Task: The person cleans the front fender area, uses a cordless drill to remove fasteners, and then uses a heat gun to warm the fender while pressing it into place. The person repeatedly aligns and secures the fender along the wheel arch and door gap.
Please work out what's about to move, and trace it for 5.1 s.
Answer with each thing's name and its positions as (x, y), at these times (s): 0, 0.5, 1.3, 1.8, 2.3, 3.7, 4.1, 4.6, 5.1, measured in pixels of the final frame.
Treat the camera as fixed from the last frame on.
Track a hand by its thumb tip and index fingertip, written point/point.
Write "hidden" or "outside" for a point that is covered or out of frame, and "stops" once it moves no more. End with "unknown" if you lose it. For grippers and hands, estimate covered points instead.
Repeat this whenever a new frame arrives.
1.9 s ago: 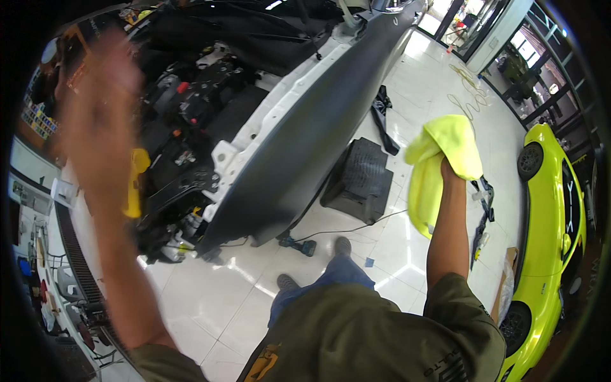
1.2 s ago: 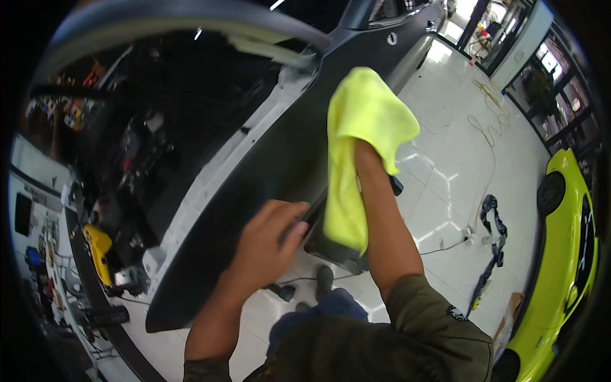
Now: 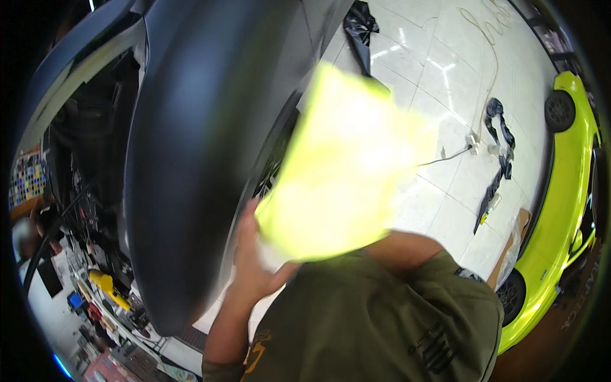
neon yellow microfiber cloth: (339, 167) (323, 157) (316, 167) stops
blue and black cordless drill: (274, 228) (274, 228) (274, 228) (272, 221) (266, 331) (98, 176) (97, 180) (106, 228) (330, 228)
left hand: (299, 253)/(255, 205) (336, 192)/(317, 173) (319, 322)/(320, 319) (377, 337)/(380, 338) (272, 325)/(274, 321) (235, 292)/(240, 290) (237, 292)/(243, 289) (226, 306)/(228, 305) (108, 302)/(103, 285)
right hand: (318, 188)/(313, 167) (338, 151)/(339, 150) (285, 242)/(286, 228) (275, 228)/(274, 215) (278, 338)/(278, 324) (113, 191)/(82, 145) (119, 200)/(90, 162) (135, 238)/(85, 213) (328, 212)/(344, 187)

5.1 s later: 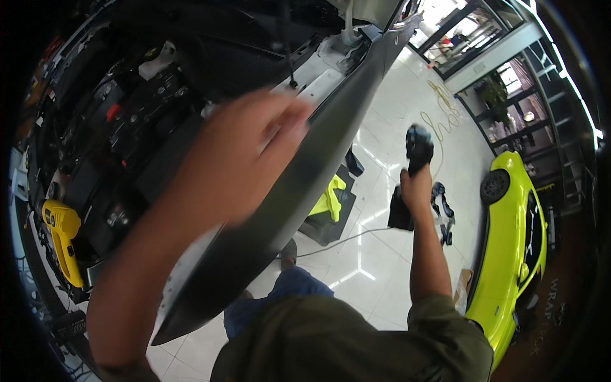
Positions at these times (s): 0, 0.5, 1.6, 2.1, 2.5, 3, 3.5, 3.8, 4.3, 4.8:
blue and black cordless drill: (414, 172) (409, 235) (404, 253) (401, 258) (406, 250) (430, 140) (387, 91) (384, 88) stops
left hand: (300, 129)/(303, 112) (378, 39)/(377, 34) (379, 40)/(381, 37) (387, 33)/(388, 33) (374, 27)/(376, 31) (376, 185)/(373, 185) (363, 228)/(362, 229) (352, 235)/(348, 237) (330, 241)/(326, 243) (312, 251)/(307, 252)
right hand: (406, 171)/(416, 156) (405, 243)/(408, 231) (400, 264)/(404, 253) (396, 265)/(399, 252) (400, 260)/(403, 248) (430, 167)/(426, 151) (398, 111)/(399, 77) (395, 107)/(399, 71) (396, 107)/(401, 71) (390, 106)/(394, 72)

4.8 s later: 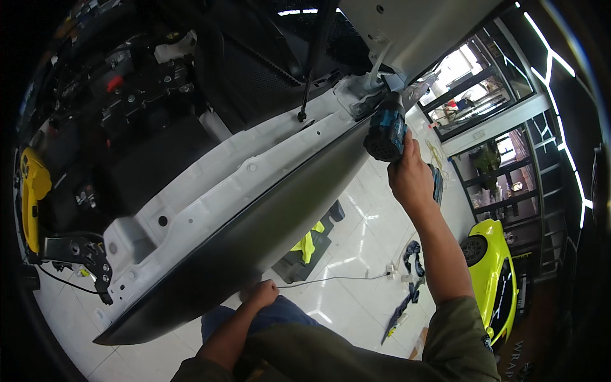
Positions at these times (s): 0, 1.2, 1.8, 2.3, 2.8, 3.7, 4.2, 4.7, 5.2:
blue and black cordless drill: (393, 141) (388, 150) (414, 167) (99, 166) (133, 161) (137, 156) (140, 152) stops
yellow Stanley heat gun: (33, 191) (33, 191) (33, 191) (37, 177) hidden (233, 267) (331, 155) (364, 159) (461, 199)
left hand: (278, 289)/(273, 289) (241, 295)/(235, 292) (221, 355)/(220, 353) (50, 213)/(34, 195) unknown
right hand: (396, 163)/(409, 129) (395, 165)/(407, 136) (442, 240)/(435, 187) (98, 177)/(85, 162) (122, 180)/(114, 161) (382, 240)/(383, 226) (394, 315)/(398, 305) (401, 267)/(401, 258) (448, 219)/(442, 205)

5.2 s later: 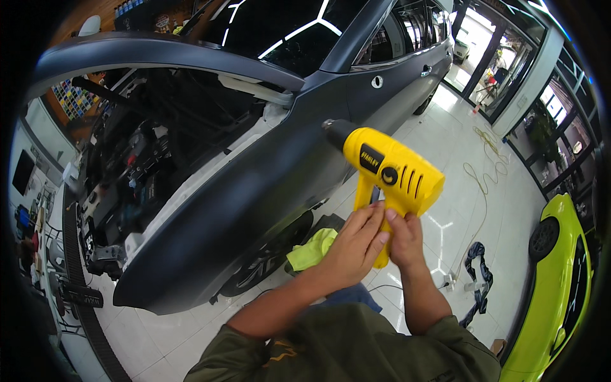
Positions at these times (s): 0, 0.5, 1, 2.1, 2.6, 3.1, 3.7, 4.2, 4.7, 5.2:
yellow Stanley heat gun: (390, 180) (411, 122) (403, 109) (419, 125) (418, 123) (398, 119) (388, 103) (393, 107) (384, 109) (383, 100)
matte gray car hood: (158, 53) (153, 37) (155, 41) (171, 38) (179, 39) (177, 46) (177, 46) (177, 46) (193, 28) (183, 28)
left hand: (384, 238)/(383, 209) (277, 72)/(252, 56) (276, 79)/(242, 65) (286, 88)/(260, 71) (286, 90)/(274, 72) (258, 127)/(259, 84) (218, 220)/(197, 203) (231, 178)/(213, 162) (289, 81)/(274, 69) (278, 82)/(256, 64)
right hand: (386, 212)/(382, 195) (427, 136)/(411, 134) (419, 119)/(402, 121) (441, 139)/(421, 139) (440, 139)/(417, 138) (419, 135)/(398, 133) (407, 111)/(388, 110) (413, 115)/(394, 114) (398, 118)/(385, 119) (396, 108)/(384, 110)

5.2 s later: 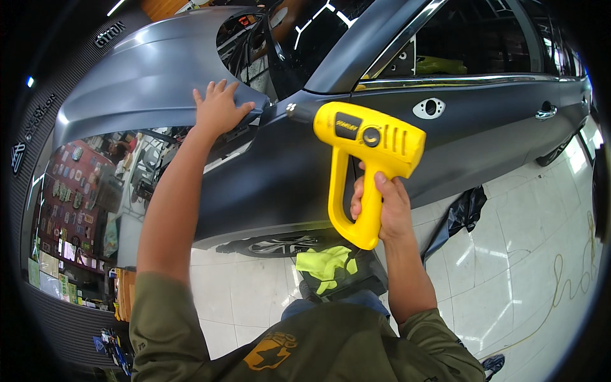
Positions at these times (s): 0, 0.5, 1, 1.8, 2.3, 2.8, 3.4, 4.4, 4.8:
yellow Stanley heat gun: (365, 151) (386, 164) (348, 164) (314, 181) (194, 240) (144, 181) (174, 169) (166, 171) (166, 171)
matte gray car hood: (153, 76) (156, 78) (150, 81) (137, 116) (137, 116) (137, 116) (137, 116) (172, 106) (185, 115)
left hand: (251, 104)/(234, 84) (266, 96)/(246, 74) (205, 96)/(194, 85) (299, 260)/(293, 231) (196, 281)/(200, 268) (135, 198)/(138, 197) (164, 185)/(168, 182) (203, 198)/(193, 193) (208, 193)/(191, 191)
right hand: (379, 173)/(364, 167) (401, 188)/(381, 178) (361, 187)/(345, 179) (305, 220)/(302, 211) (200, 283)/(192, 269) (214, 171)/(212, 160) (229, 176)/(227, 165) (266, 110)/(256, 97) (269, 117)/(257, 103)

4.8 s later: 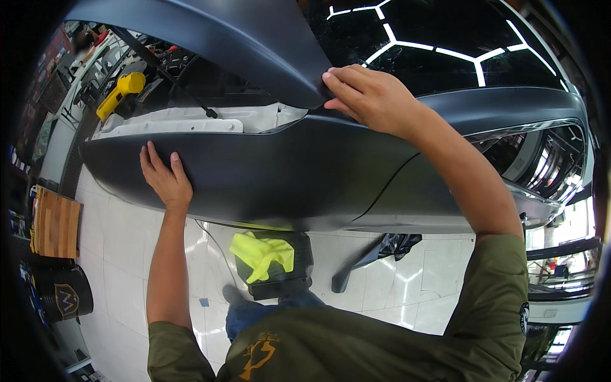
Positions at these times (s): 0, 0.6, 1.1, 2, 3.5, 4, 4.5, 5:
matte gray car hood: (234, 38) outside outside (225, 29) (271, 42) (295, 17) outside outside
right hand: (329, 109)/(325, 80) (305, 111)/(319, 96) (288, 107)/(302, 81) (308, 106)/(316, 74) (313, 97)/(314, 59) (326, 100)/(325, 61) (340, 97)/(330, 55) (351, 110)/(337, 96)

